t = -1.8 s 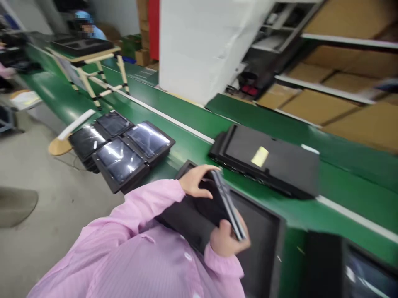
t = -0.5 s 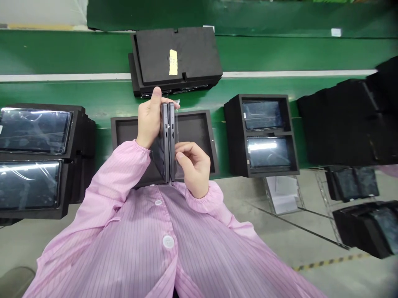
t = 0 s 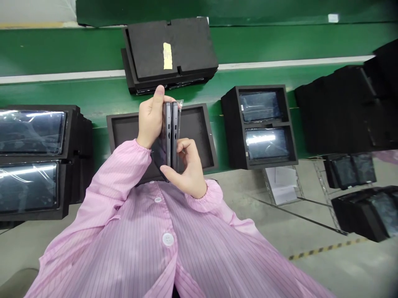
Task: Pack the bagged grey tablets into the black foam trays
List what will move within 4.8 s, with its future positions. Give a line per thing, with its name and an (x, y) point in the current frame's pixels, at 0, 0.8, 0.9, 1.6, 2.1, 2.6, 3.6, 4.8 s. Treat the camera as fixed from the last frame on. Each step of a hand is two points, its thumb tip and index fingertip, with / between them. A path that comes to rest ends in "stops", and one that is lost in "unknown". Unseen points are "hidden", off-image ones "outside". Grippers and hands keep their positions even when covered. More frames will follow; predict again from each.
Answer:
grey tablet in clear plastic: (175, 137) (185, 133) (185, 133) (177, 147) (136, 141) (141, 135) (145, 147) (138, 153)
grey tablet in clear plastic: (167, 137) (177, 134) (177, 134) (166, 147) (131, 143) (136, 137) (136, 148) (131, 155)
left hand: (160, 80)/(175, 107) (171, 77)/(180, 102) (171, 79)/(181, 103) unknown
right hand: (161, 165)/(178, 154) (187, 156)/(185, 139) (187, 155)/(185, 140) (164, 174)/(161, 153) (139, 185)/(140, 153) (146, 163)/(140, 147) (144, 182)/(140, 154) (122, 193)/(133, 142)

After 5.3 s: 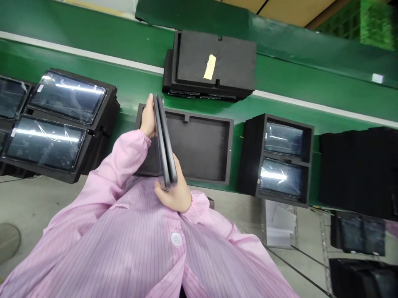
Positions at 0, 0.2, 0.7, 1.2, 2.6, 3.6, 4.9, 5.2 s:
grey tablet in clear plastic: (168, 141) (175, 129) (173, 126) (168, 123) (171, 145) (155, 131) (172, 136) (171, 135)
grey tablet in clear plastic: (162, 142) (168, 129) (168, 126) (163, 123) (166, 144) (153, 136) hidden hidden
left hand: (149, 88)/(162, 104) (169, 62)/(170, 87) (175, 64)/(180, 94) (167, 62)/(173, 90) (175, 137)/(176, 102) (146, 138)/(153, 131) (162, 161)/(161, 155) (162, 158)/(161, 151)
right hand: (155, 183)/(167, 149) (153, 169)/(160, 147) (149, 172)/(161, 142) (147, 172)/(161, 140) (175, 128)/(169, 109) (175, 119)/(168, 128) (133, 194)/(136, 194) (162, 156)/(162, 160)

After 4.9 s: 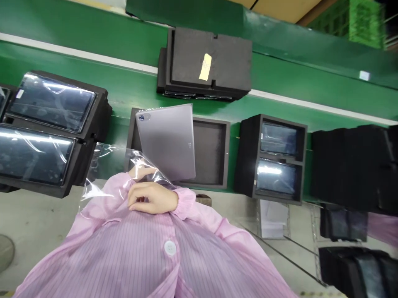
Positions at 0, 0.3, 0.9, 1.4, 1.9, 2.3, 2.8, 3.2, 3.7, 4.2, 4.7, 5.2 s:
grey tablet in clear plastic: (168, 142) (167, 141) (171, 152) (230, 144) (203, 152) stops
grey tablet in clear plastic: hidden hidden (159, 154) (147, 142) (158, 145) (159, 144) (164, 144) (165, 146) (164, 143) (163, 150) (158, 148) (156, 147)
left hand: (158, 169)/(157, 162) (158, 166)/(156, 158) (153, 163)/(151, 160) (143, 155)/(142, 152) (146, 169)/(147, 161) (146, 170)/(148, 162) (151, 162)/(152, 159) (147, 171)/(149, 166) (148, 170)/(148, 164) (146, 169)/(152, 160) (145, 155)/(147, 142) (142, 159)/(130, 145)
right hand: (127, 211)/(131, 211) (157, 170)/(157, 174) (190, 161)/(186, 161) (222, 166)/(223, 157) (191, 148)/(187, 148) (182, 146)/(180, 150) (123, 214)/(127, 212) (125, 219)/(127, 217) (143, 177)/(149, 178) (177, 155)/(175, 153) (162, 177)/(157, 164) (222, 155)/(224, 156)

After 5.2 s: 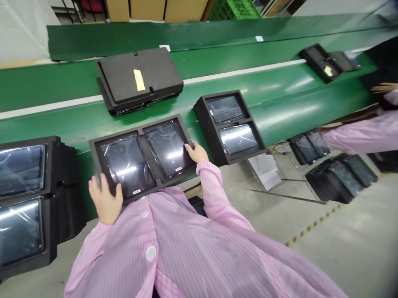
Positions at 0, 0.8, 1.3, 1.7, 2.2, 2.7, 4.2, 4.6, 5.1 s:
grey tablet in clear plastic: (169, 149) (230, 136) (271, 127) (259, 133) (249, 138) stops
grey tablet in clear plastic: (127, 166) (200, 116) (252, 81) (241, 96) (231, 110) stops
black foam tray: (147, 157) (216, 125) (256, 107) (249, 115) (241, 123) stops
left hand: (118, 183)/(102, 175) (103, 126)/(104, 120) (117, 162)/(113, 158) (116, 171)/(100, 164) (116, 183)/(102, 177) (125, 191)/(109, 186) (127, 192)/(104, 186) (132, 187)/(132, 175) (158, 179)/(152, 167)

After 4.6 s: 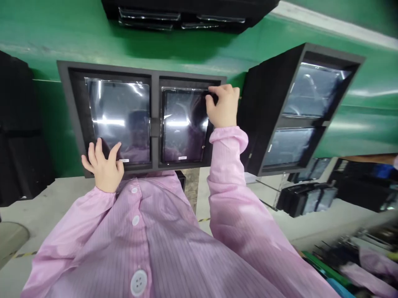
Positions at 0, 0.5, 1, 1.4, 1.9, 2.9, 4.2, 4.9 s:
grey tablet in clear plastic: (184, 125) (184, 125) (184, 125) (184, 125) (184, 125) (184, 125) (144, 133) (127, 130)
left hand: (117, 162)/(120, 145) (155, 161)/(152, 143) (164, 161)/(182, 156) (172, 157)/(177, 153) (160, 157)/(161, 159) (159, 164)/(163, 161) (124, 126)/(128, 127) (107, 130)/(89, 118)
right hand: (204, 95)/(207, 93) (204, 101)/(205, 93) (220, 148)/(217, 138) (218, 159)/(217, 152) (211, 161)/(207, 156) (180, 165)/(169, 163) (159, 139)/(164, 138) (138, 138)/(151, 134)

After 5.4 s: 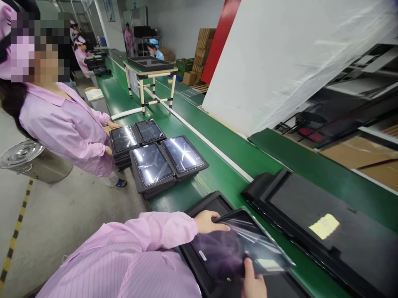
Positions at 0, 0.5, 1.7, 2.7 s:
grey tablet in clear plastic: hidden (247, 253) (234, 257) (244, 258)
grey tablet in clear plastic: (239, 251) (238, 252) (239, 254) (249, 255)
left hand: (230, 230)/(221, 226) (232, 211)/(235, 212) (261, 230)/(267, 241) (267, 228)/(271, 244)

